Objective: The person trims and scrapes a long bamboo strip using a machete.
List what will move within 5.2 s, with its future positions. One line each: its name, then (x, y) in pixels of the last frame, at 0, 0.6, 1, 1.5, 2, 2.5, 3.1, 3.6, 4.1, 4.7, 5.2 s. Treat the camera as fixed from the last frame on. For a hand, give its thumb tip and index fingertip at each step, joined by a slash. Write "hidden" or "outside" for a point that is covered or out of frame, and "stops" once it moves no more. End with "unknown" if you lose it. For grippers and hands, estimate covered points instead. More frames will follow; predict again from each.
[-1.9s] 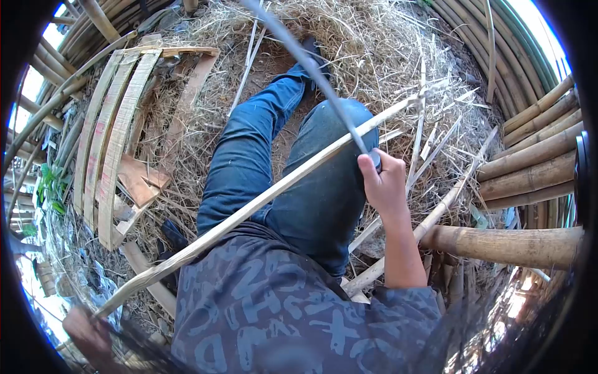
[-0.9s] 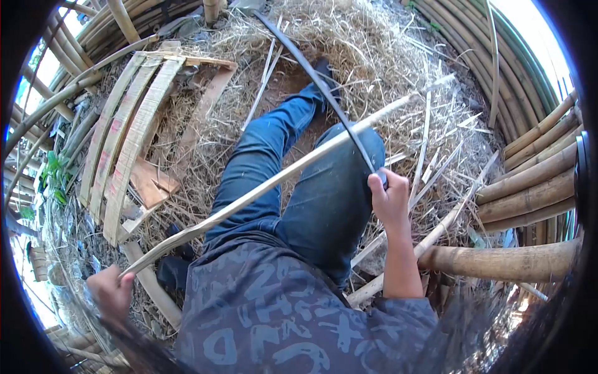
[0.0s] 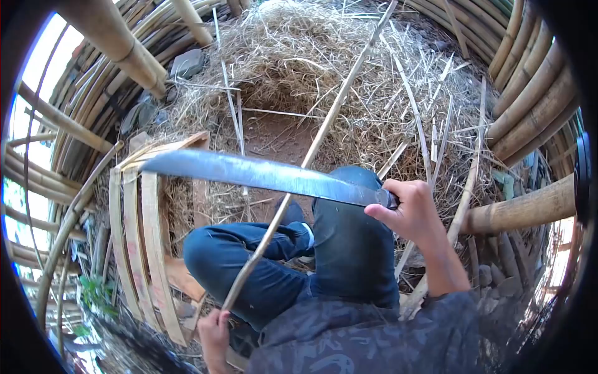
steel machete with dark handle: (276, 176) (290, 179) (311, 190) (315, 198) (319, 206) (338, 166) (313, 215) (344, 147) (319, 166) (315, 163) (314, 196)
long thin bamboo strip: (312, 154) (384, 182) (375, 180) (376, 180) hidden hidden hidden (354, 193) (377, 186) (376, 200) (375, 190)
left hand: (227, 310)/(220, 323) (259, 310)/(253, 299) (273, 320)/(265, 316) (278, 338)/(267, 343) unknown
right hand: (363, 209)/(390, 200) (366, 203)/(396, 195) (377, 215)/(405, 208) (384, 219)/(413, 207) (388, 220)/(416, 205) (405, 197)/(428, 186) (383, 229)/(409, 214) (411, 176)/(425, 171) (396, 208)/(406, 198) (394, 214)/(408, 209) (392, 221)/(408, 207)

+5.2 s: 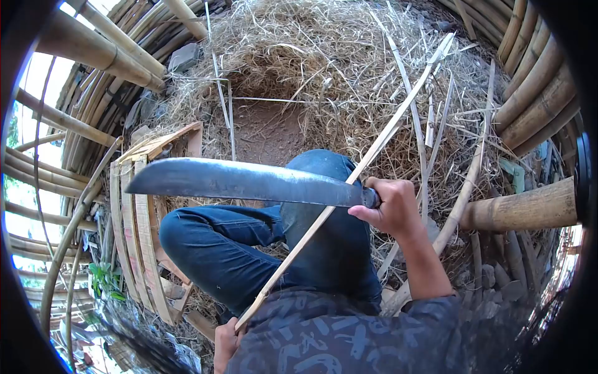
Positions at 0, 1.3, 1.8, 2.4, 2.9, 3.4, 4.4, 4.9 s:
steel machete with dark handle: (257, 182) (322, 89) (296, 143) (307, 112) (286, 164) (295, 148) (264, 223) (282, 122)
long thin bamboo strip: (354, 177) (354, 153) (337, 159) (337, 148) (349, 143) (350, 138) (337, 159) (331, 157)
left hand: (244, 324)/(238, 330) (245, 311)/(247, 310) (245, 306)/(246, 310) (251, 305)/(247, 312) (251, 305)/(247, 314) (248, 303)/(246, 312) (246, 312)/(245, 314) (245, 311)/(246, 313)
right hand: (344, 213)/(374, 198) (397, 138)/(423, 143) (371, 172)/(404, 161) (384, 136)/(418, 127) (361, 182)/(398, 165) (376, 170)/(407, 158) (326, 233)/(367, 211) (361, 165)/(396, 161)

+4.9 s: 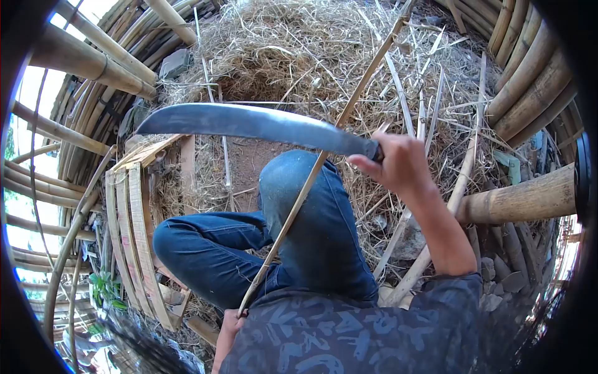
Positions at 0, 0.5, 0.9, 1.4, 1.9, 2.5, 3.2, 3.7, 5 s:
steel machete with dark handle: (266, 124) (274, 174) (262, 153) (287, 92) (284, 97) (298, 124) (325, 39) (307, 120) (249, 226)
long thin bamboo strip: (322, 157) (314, 150) (336, 147) (319, 153) (323, 145) (320, 147) (338, 132) (339, 140) (349, 158)
right hand: (347, 164)/(384, 158) (345, 184)/(383, 162) (340, 186)/(378, 172) (369, 143)/(398, 143) (362, 143)/(395, 139) (374, 125)/(404, 118) (406, 91)/(421, 104) (384, 128)/(415, 113) (317, 228)/(348, 203)

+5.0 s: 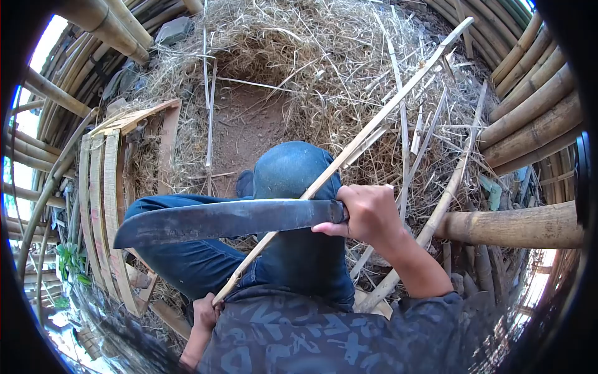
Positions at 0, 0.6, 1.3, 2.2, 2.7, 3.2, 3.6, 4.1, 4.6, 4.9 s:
steel machete with dark handle: (238, 218) (363, 57) (270, 171) (297, 154) (343, 119) (417, 34) (318, 64) (265, 142) (259, 91) (296, 46)
long thin bamboo strip: (343, 157) (336, 161) (332, 143) (339, 131) (330, 138) (324, 125) (273, 154) hidden hidden hidden
left hand: (221, 299)/(215, 305) (222, 298)/(216, 303) (219, 296)/(215, 302) (221, 298)/(214, 307) (220, 295)/(216, 301) (216, 299)/(212, 305) (195, 306)/(193, 314) unknown
right hand: (314, 229)/(349, 206) (409, 133)/(418, 147) (354, 184)/(390, 162) (378, 164)/(407, 144) (414, 133)/(437, 128) (417, 93)/(415, 114) (361, 115)/(379, 116) (316, 147)/(335, 132) (301, 109)/(320, 104) (328, 82)/(344, 90)

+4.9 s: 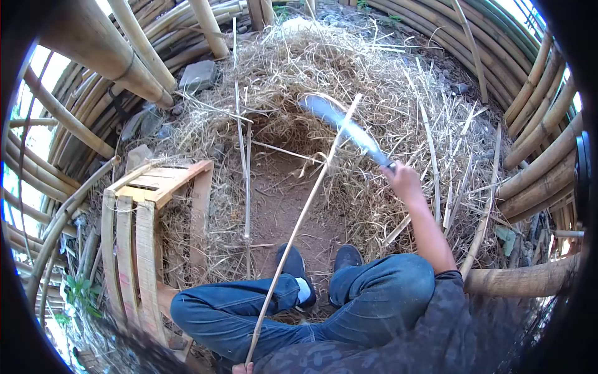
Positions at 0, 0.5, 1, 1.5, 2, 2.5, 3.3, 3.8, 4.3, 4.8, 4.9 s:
steel machete with dark handle: (348, 127) (380, 147) (387, 138) (373, 122) (333, 172) (433, 110) (281, 216) (303, 188) (325, 169) (338, 155) (325, 176)
right hand: (380, 171)/(392, 178) (397, 180)/(411, 187) (412, 180)/(427, 181) (396, 169)/(412, 173) (380, 199)/(405, 192) (442, 147)/(444, 167) (339, 235)/(362, 217) (357, 209)/(375, 194) (374, 204)/(392, 190) (388, 190)/(407, 185) (381, 201)/(399, 190)

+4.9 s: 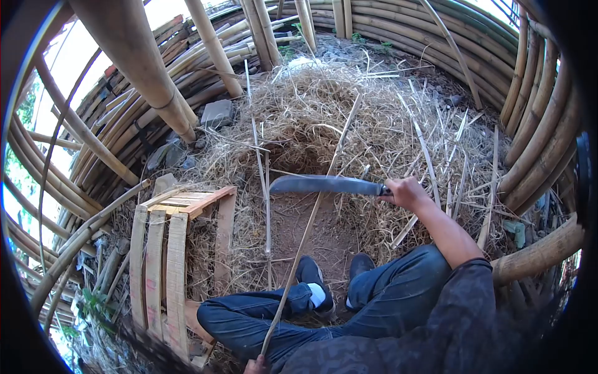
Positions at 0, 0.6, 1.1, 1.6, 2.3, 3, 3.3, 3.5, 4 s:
steel machete with dark handle: (332, 184) (344, 158) (324, 207) (314, 255) (283, 292) (273, 306) (269, 305) (267, 307) (294, 234)
long thin bamboo strip: hidden hidden (312, 233) (322, 249) (311, 269) (311, 278) (307, 277) (304, 274) (302, 275)
right hand: (379, 200)/(394, 189) (389, 182)/(399, 172) (371, 211)/(382, 197) (355, 248)/(368, 230) (318, 302)/(338, 298) (312, 314)/(331, 306) (309, 314)/(325, 304) (307, 311)/(323, 300) (322, 258)/(340, 260)

